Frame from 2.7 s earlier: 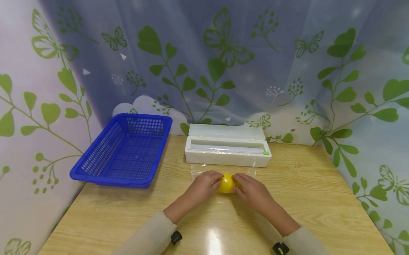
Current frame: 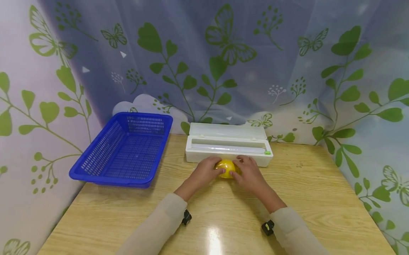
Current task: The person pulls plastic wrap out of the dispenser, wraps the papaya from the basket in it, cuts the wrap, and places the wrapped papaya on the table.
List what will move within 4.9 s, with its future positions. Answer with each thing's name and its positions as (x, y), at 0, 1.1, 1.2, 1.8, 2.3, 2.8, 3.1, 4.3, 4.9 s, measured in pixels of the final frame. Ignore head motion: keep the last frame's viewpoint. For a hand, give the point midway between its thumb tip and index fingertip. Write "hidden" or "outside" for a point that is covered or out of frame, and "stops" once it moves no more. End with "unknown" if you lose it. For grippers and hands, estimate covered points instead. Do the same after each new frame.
left hand: (223, 163) (223, 163) (224, 162) (239, 155) (251, 154) (262, 151) (267, 152) (266, 152) (261, 152)
right hand: (230, 165) (233, 166) (235, 164) (258, 151) (260, 149) stops

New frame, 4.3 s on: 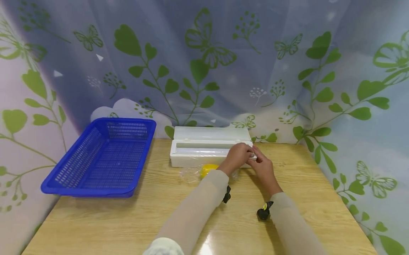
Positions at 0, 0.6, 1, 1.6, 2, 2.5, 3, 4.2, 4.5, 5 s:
clear plastic wrap sheet: (206, 170) (206, 170) (206, 170) (206, 170) (206, 170) (206, 170) (206, 170) (206, 170) (206, 170) (196, 178)
left hand: (251, 153) (245, 153) (239, 152) (230, 153) (208, 152) (180, 150) (173, 151) (184, 152) stops
right hand: (246, 150) (246, 151) (246, 151) (247, 151) (247, 151) (246, 151) (246, 151) (245, 153) (244, 155) (245, 162)

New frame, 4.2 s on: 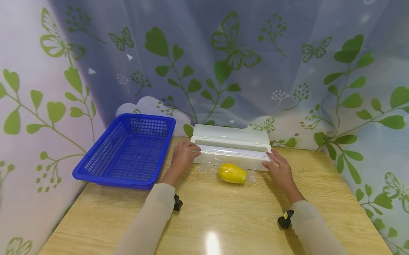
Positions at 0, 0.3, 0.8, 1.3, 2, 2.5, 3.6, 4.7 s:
yellow papaya: (233, 174) (233, 174) (233, 174) (233, 174) (233, 174) (232, 180) (232, 179) (232, 186)
clear plastic wrap sheet: (229, 171) (229, 171) (230, 172) (231, 174) (232, 177) (232, 179) (232, 181) (231, 187)
left hand: (201, 151) (201, 151) (201, 153) (200, 160) (202, 168) (206, 168) (207, 171) (224, 178)
right hand: (262, 156) (261, 158) (262, 164) (261, 171) (260, 176) (252, 174) (249, 181) (234, 174)

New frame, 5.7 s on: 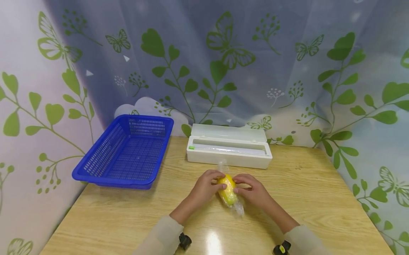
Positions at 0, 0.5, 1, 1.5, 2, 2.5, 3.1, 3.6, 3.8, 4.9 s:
yellow papaya: (228, 191) (226, 190) (226, 186) stops
right hand: (232, 181) (229, 182) (229, 180) (230, 198) (226, 200) (224, 197) (228, 193) (227, 190) (228, 189) (229, 184)

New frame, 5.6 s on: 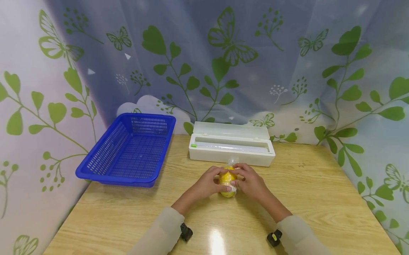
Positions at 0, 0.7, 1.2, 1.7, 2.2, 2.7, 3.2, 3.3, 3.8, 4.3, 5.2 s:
left hand: (229, 176) (227, 176) (227, 176) (228, 177) (228, 176) (228, 175) (223, 171) (222, 170) (221, 165) (226, 164) (232, 166)
right hand: (229, 174) (227, 176) (227, 175) (227, 175) (227, 174) (228, 176) (234, 175) (234, 174) (234, 171) (236, 175) (234, 193)

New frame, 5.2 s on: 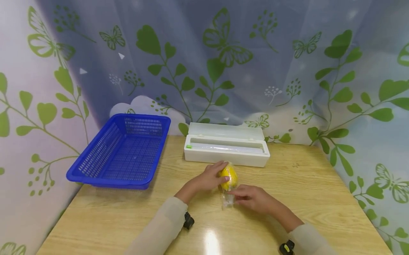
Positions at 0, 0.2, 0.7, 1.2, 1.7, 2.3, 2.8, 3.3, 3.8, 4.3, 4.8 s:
right hand: (230, 194) (228, 195) (232, 194) (233, 187) (231, 177) (231, 183) (230, 180) (231, 177) (232, 180) (231, 175) (233, 169)

